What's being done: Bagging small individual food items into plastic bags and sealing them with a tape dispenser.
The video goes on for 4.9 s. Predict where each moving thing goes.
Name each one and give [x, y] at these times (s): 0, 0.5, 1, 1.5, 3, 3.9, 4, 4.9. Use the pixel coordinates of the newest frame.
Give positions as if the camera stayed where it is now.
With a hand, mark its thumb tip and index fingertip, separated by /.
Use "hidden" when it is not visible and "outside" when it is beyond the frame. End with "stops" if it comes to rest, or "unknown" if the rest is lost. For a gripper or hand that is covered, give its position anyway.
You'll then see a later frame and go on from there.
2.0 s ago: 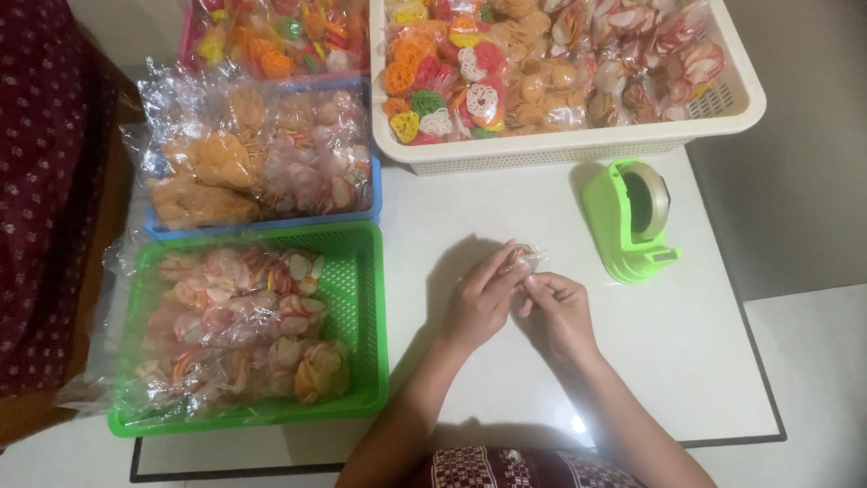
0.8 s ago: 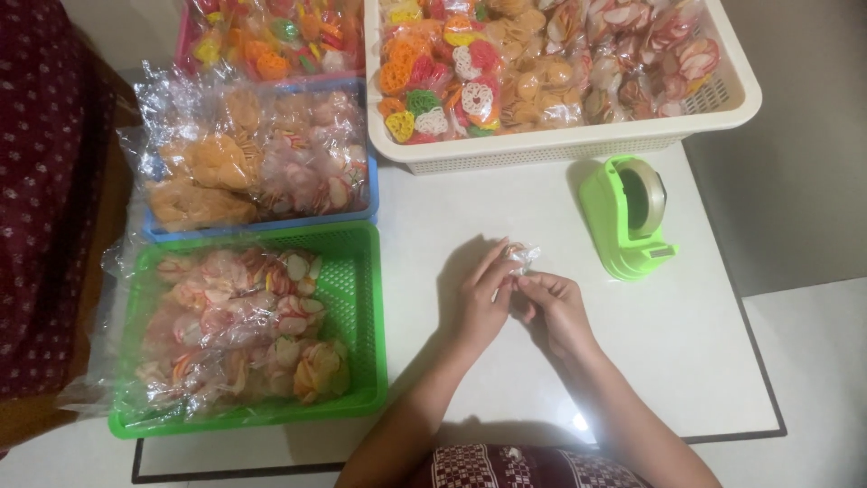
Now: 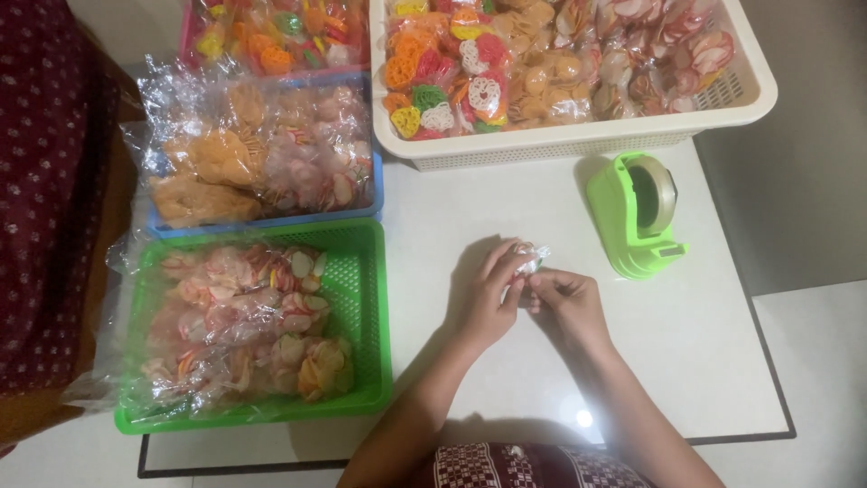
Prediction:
small clear bag of red-edged crackers: [524, 267] [521, 265] [516, 266] [513, 268] [510, 265] [513, 266] [516, 267] [531, 292]
left hand: [517, 278]/[532, 256] [517, 276]/[530, 256] [520, 274]/[527, 250] [526, 275]/[525, 254] [522, 274]/[512, 251] [523, 286]/[514, 245] [526, 280]/[511, 237] [520, 270]/[522, 251]
right hand: [528, 277]/[516, 290] [526, 279]/[528, 279] [521, 276]/[526, 282] [519, 284]/[532, 287] [544, 263]/[551, 238] [526, 283]/[536, 247] [522, 284]/[538, 241] [509, 304]/[514, 267]

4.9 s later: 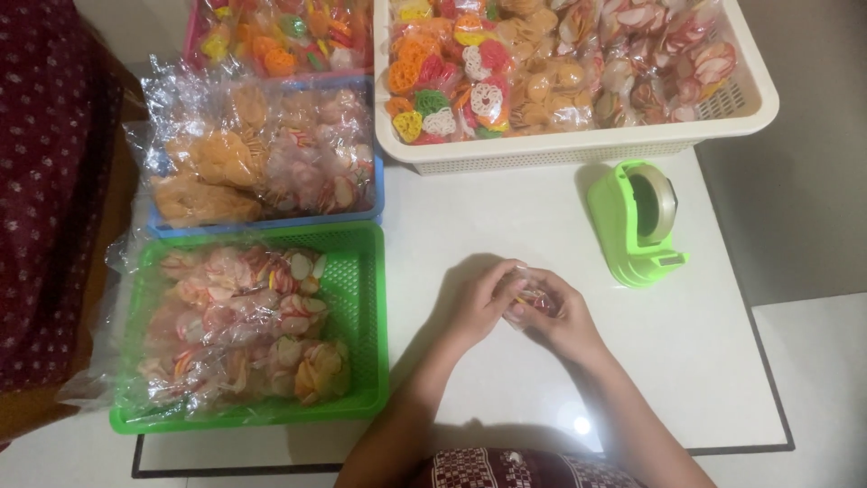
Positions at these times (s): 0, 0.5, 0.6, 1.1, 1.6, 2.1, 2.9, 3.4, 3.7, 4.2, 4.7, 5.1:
small clear bag of red-edged crackers: [531, 298] [556, 303] [587, 293] [691, 66] [674, 59] [668, 62] [649, 68] stops
small clear bag of red-edged crackers: [287, 272] [287, 272] [287, 272] [287, 272] [287, 272] [287, 272] [287, 272] [287, 272] [289, 263] [305, 228] [447, 236] [495, 264]
left hand: [521, 276]/[523, 257] [533, 272]/[547, 271] [564, 276]/[575, 262] [664, 73]/[664, 33] [632, 96]/[658, 38] [631, 107]/[650, 63] [511, 76]/[514, 98] [245, 266]/[246, 240] [257, 259]/[264, 252] [250, 231]/[260, 235] [425, 360]/[418, 329] [479, 253]/[489, 244]
right hand: [508, 310]/[515, 273] [548, 329]/[540, 282] [588, 319]/[570, 270] [671, 85]/[694, 44] [666, 42]/[681, 43] [666, 34]/[676, 34] [563, 21]/[562, 9] [310, 272]/[290, 245] [272, 277]/[263, 257] [270, 247]/[273, 244] [445, 216]/[454, 222] [510, 255]/[510, 250]

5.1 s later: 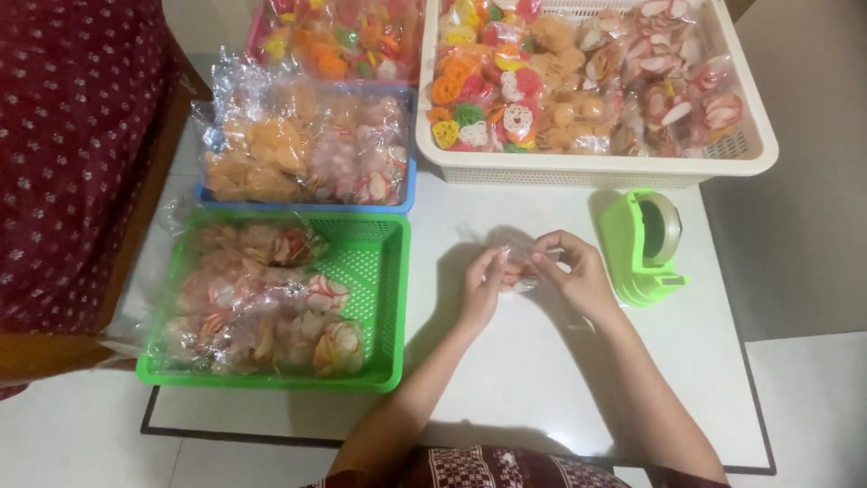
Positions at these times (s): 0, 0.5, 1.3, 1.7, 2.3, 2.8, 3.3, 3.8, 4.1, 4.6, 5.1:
small clear bag of red-edged crackers: [513, 268] [522, 264] [528, 280] [529, 288] [535, 282] [535, 293] [535, 293] [533, 300] [537, 297] stops
left hand: [502, 253]/[511, 248] [515, 263]/[512, 245] [551, 299]/[542, 263] [540, 300]/[537, 265] [530, 277]/[534, 272] [531, 292]/[531, 273] [529, 271]/[537, 296] [547, 303]/[546, 311] [545, 302]/[549, 283] [537, 303]/[542, 279] [528, 285]/[537, 272]
right hand: [533, 255]/[533, 251] [532, 266]/[532, 257] [542, 271]/[535, 268] [538, 282]/[535, 284] [557, 263]/[552, 267] [571, 278]/[560, 268] [532, 293]/[539, 272] [538, 282]/[536, 283] [561, 285]/[568, 238] [575, 272]/[570, 271] [579, 265]/[577, 262]

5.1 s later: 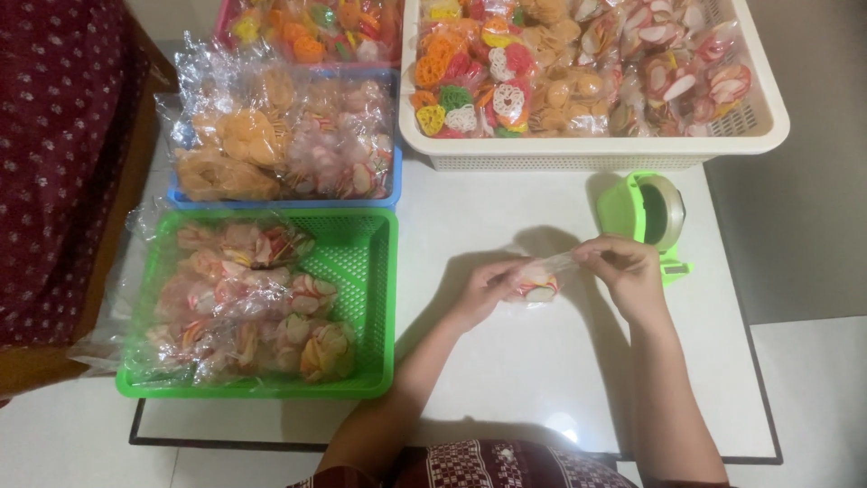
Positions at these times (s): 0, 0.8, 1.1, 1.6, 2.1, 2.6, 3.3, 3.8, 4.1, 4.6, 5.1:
small clear bag of red-edged crackers: [534, 282] [527, 278] [519, 268] [531, 256] [537, 247] [528, 265] [532, 270] [532, 271] [525, 274] [538, 279] [543, 285]
left hand: [523, 278]/[533, 263] [513, 260]/[524, 250] [505, 255]/[515, 249] [533, 283]/[516, 242] [526, 271]/[519, 248] [535, 293]/[527, 259] [528, 290]/[530, 265] [518, 268]/[533, 255] [522, 279]/[535, 252] [510, 262]/[531, 251] [546, 303]/[530, 288]
right hand: [577, 256]/[574, 253] [570, 254]/[573, 229] [509, 291]/[509, 267] [527, 262]/[533, 237] [533, 261]/[537, 244] [553, 259]/[549, 254] [540, 265]/[544, 257] [546, 265]/[551, 243] [549, 262]/[550, 264] [571, 289]/[560, 243] [553, 276]/[550, 279]

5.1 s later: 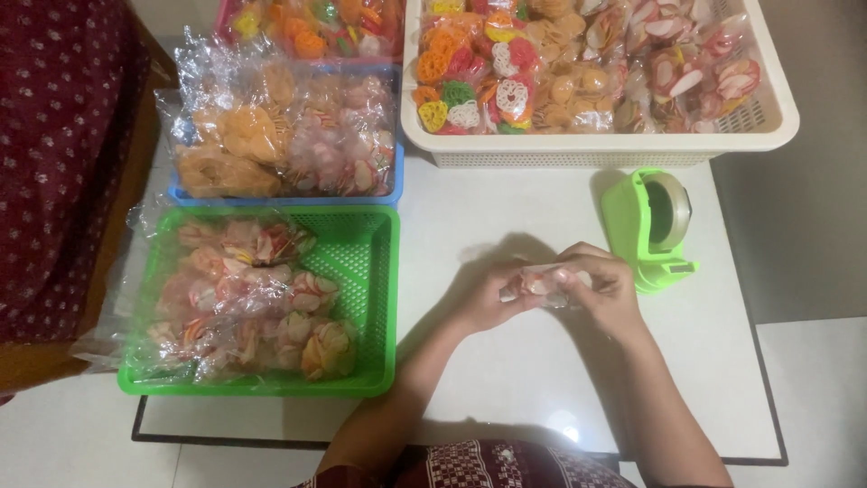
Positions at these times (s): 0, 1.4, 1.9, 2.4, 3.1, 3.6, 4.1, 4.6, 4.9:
small clear bag of red-edged crackers: [546, 283] [536, 282] [533, 280] [523, 279] [533, 280] [536, 284] [535, 284] [533, 279] [534, 276]
left hand: [549, 302]/[533, 286] [549, 296]/[546, 277] [531, 276]/[546, 265] [536, 297]/[542, 259] [530, 279]/[533, 276] [527, 280]/[533, 270] [525, 284]/[528, 272] [518, 268]/[531, 250] [518, 270]/[531, 268]
right hand: [555, 275]/[552, 277] [552, 280]/[559, 260] [557, 281]/[562, 268] [555, 284]/[557, 247] [570, 262]/[567, 262] [570, 261]/[565, 263] [579, 260]/[573, 260] [587, 253]/[587, 256] [592, 240]/[585, 238]

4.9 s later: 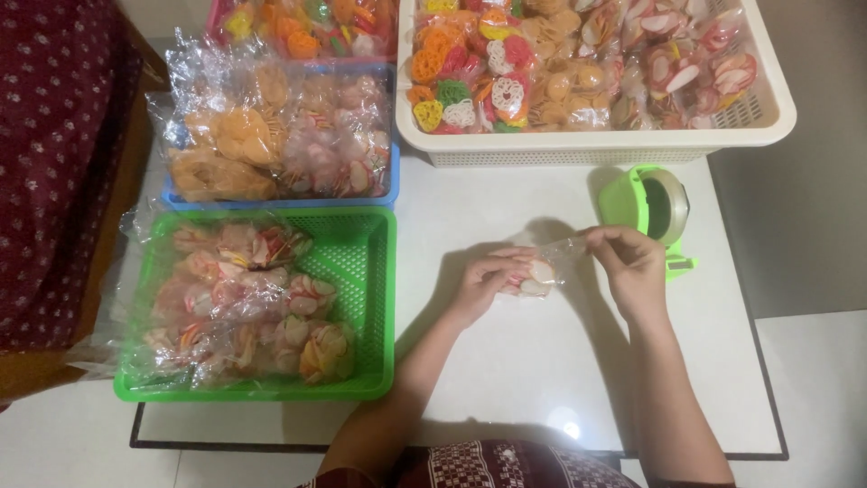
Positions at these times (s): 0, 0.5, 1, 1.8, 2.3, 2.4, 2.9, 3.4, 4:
small clear bag of red-edged crackers: [532, 275] [514, 248] [513, 250] [520, 254] [514, 272] [513, 273] [517, 264] [517, 265] [516, 273]
left hand: [516, 269]/[529, 267] [495, 249]/[508, 245] [499, 251]/[511, 252] [511, 261]/[518, 259] [528, 203]/[530, 209] [525, 201]/[529, 215] [519, 197]/[512, 181] [523, 240]/[519, 228] [514, 235]/[514, 225]
right hand: [590, 238]/[583, 236] [527, 253]/[536, 242] [536, 247]/[536, 250] [540, 243]/[524, 237] [526, 257]/[514, 247] [528, 258]/[516, 246] [535, 245]/[521, 236] [534, 251]/[523, 242] [535, 256]/[537, 243]

